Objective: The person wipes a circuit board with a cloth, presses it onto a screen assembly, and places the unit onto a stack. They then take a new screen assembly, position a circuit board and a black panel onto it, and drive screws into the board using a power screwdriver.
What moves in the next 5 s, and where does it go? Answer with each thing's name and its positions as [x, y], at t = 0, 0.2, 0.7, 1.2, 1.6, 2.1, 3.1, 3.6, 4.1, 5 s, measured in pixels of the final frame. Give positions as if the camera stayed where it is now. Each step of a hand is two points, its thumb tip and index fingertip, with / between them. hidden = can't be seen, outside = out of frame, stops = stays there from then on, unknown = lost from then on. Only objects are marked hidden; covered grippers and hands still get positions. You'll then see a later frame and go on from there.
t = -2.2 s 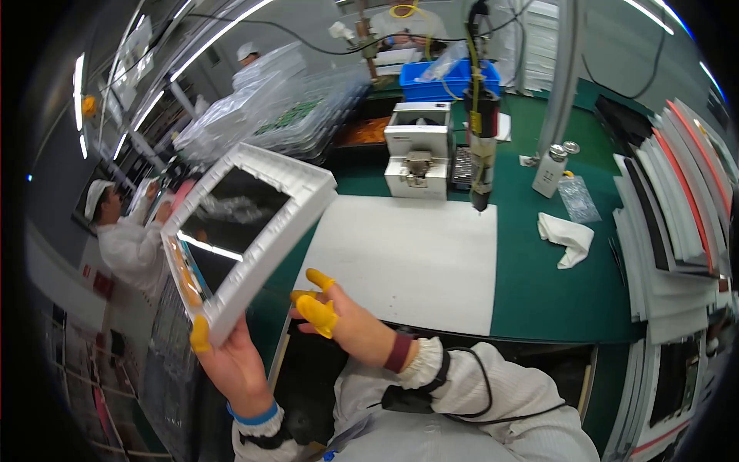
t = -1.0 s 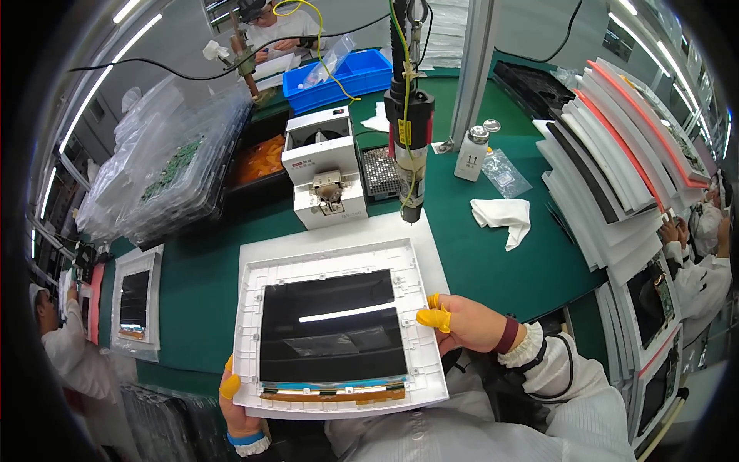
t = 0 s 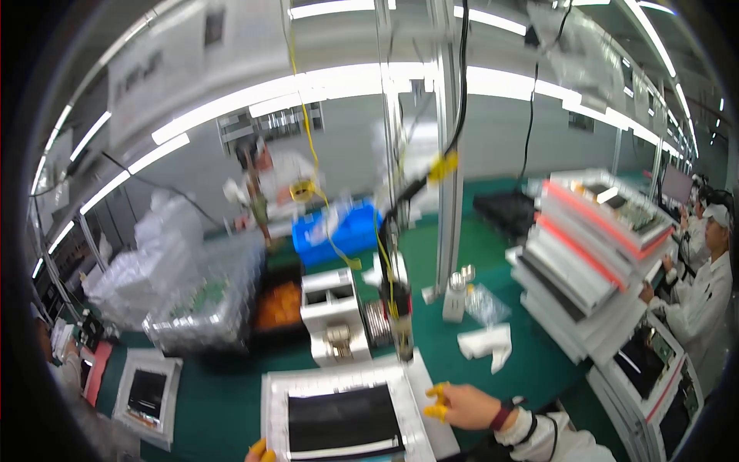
black and red power screwdriver: [398, 306] [398, 306] [398, 306] [397, 296] [453, 283] [479, 253] [519, 273] [537, 283] [450, 292] [458, 285]
left hand: [274, 453]/[273, 440] [272, 447]/[271, 435] [263, 461]/[249, 440] outside/[187, 450] unknown
right hand: [429, 410]/[435, 396] [434, 391]/[438, 369] [403, 337]/[427, 291] [385, 329]/[389, 304] [434, 337]/[432, 308] [477, 361]/[470, 323] [541, 311]/[538, 282] [508, 346]/[506, 319] [446, 354]/[435, 329] [458, 374]/[465, 345]

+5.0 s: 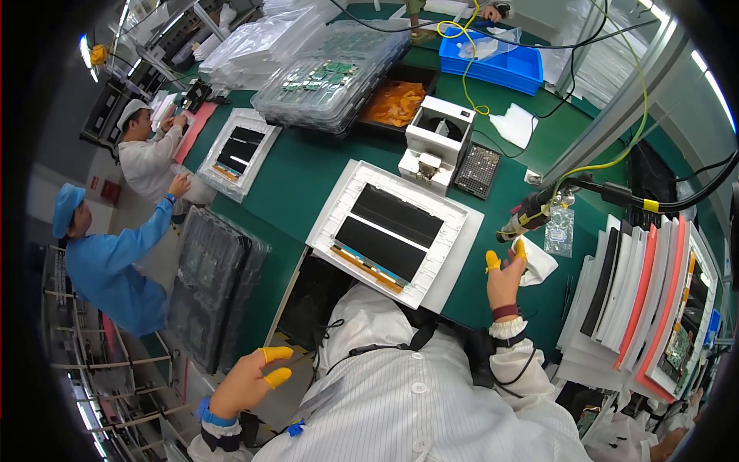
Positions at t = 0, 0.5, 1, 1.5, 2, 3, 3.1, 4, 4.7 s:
white-framed screen assembly: [387, 234] [387, 234] [382, 240] [389, 244] [414, 242] [407, 240] [408, 239] [411, 250] [409, 242]
left hand: [286, 375]/[288, 355] [288, 227]/[291, 216] [313, 230]/[320, 215] [333, 256]/[331, 235] [342, 275]/[328, 240] [346, 288]/[331, 241] [345, 288]/[330, 241] [328, 281]/[322, 229] [331, 235]/[327, 217]
right hand: [491, 259]/[516, 243] [435, 289]/[463, 266] [442, 279]/[464, 261] [449, 284]/[468, 265] [452, 289]/[469, 269] [428, 318]/[460, 283] [428, 317]/[460, 283] [437, 310]/[474, 282] [464, 309]/[462, 310]

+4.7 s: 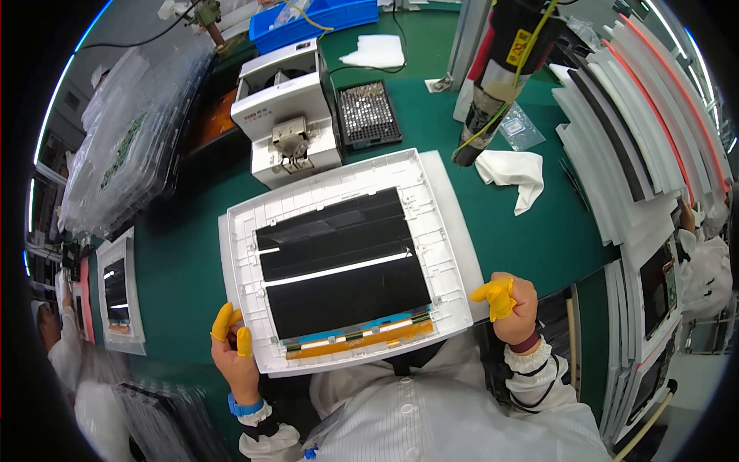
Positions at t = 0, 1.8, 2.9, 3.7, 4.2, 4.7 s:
clear plastic tray lid: [156, 425] [156, 425] outside hidden outside outside
left hand: [245, 327]/[227, 307] outside outside unknown
right hand: [487, 293]/[482, 296] [511, 239]/[502, 232] [504, 247]/[493, 241] [496, 251]/[488, 244] [504, 245]/[495, 230] [508, 241]/[499, 228]

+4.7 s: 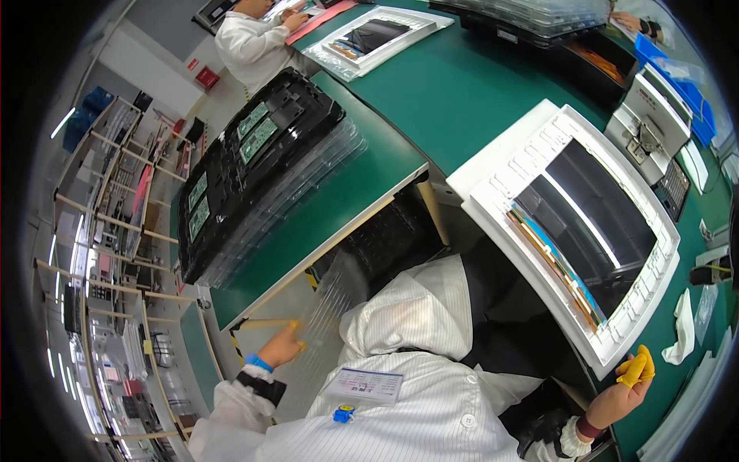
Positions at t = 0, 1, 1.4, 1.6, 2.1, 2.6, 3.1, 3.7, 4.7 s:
left hand: [304, 345]/[301, 327] [367, 276]/[363, 264] [379, 276]/[371, 265] unknown
right hand: [638, 361]/[643, 349] [647, 382]/[652, 368] [652, 385]/[658, 371] [647, 394]/[651, 381] [650, 404]/[656, 391] [652, 402]/[660, 388] [653, 394]/[660, 382] [651, 392]/[656, 378] [653, 363]/[651, 356]

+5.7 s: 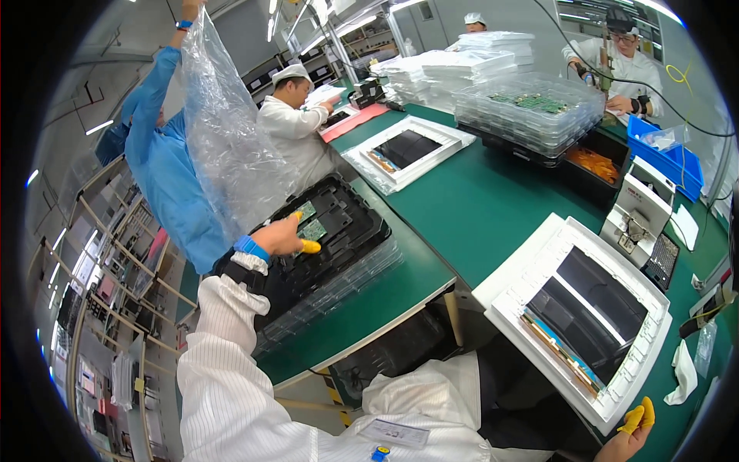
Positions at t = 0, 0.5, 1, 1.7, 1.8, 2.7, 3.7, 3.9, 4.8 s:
black panel with green circuit board: [323, 225] [323, 225] [333, 228] [333, 230] [330, 214] [643, 335] [614, 453] [618, 440] [630, 356]
left hand: [313, 248]/[297, 214] [321, 255]/[307, 219] [320, 256]/[308, 217] [316, 257]/[307, 211] [309, 245]/[297, 200] [584, 384]/[613, 297] [497, 269]/[497, 250] [497, 268]/[497, 250] [541, 353]/[556, 332]
right hand: [641, 409]/[645, 401] [639, 411]/[644, 402] [636, 414]/[642, 403] [635, 417]/[641, 405] [633, 420]/[639, 410] [632, 371]/[628, 367] [652, 431]/[646, 422] [655, 414]/[649, 410] [661, 351]/[654, 352]

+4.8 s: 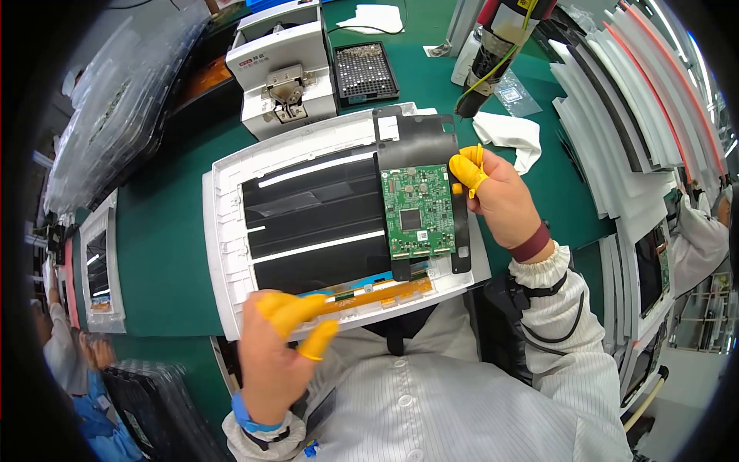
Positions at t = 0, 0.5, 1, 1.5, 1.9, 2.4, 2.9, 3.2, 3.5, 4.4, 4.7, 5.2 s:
black panel with green circuit board: [420, 194] [404, 196] [396, 197] [393, 200] [387, 199] [385, 201] [387, 203] [383, 205] [378, 201] [386, 210] stops
left hand: [324, 327]/[308, 302] [361, 322]/[358, 295] [369, 315]/[362, 298] [366, 311]/[366, 292] [366, 307]/[365, 289] [361, 307]/[361, 294] [369, 308]/[363, 299] [366, 309]/[363, 299] [364, 311]/[363, 300] [369, 323]/[373, 309] [378, 316]/[378, 300] [380, 317]/[375, 303]
right hand: [455, 158]/[446, 165] [441, 163]/[433, 169] [434, 168]/[428, 174] [432, 172]/[428, 181] [426, 172]/[422, 181] [421, 172]/[420, 181] [424, 175]/[424, 187] [423, 178]/[424, 189] [421, 177]/[421, 189] [420, 186]/[428, 188] [420, 186]/[429, 174] [423, 189]/[430, 168]

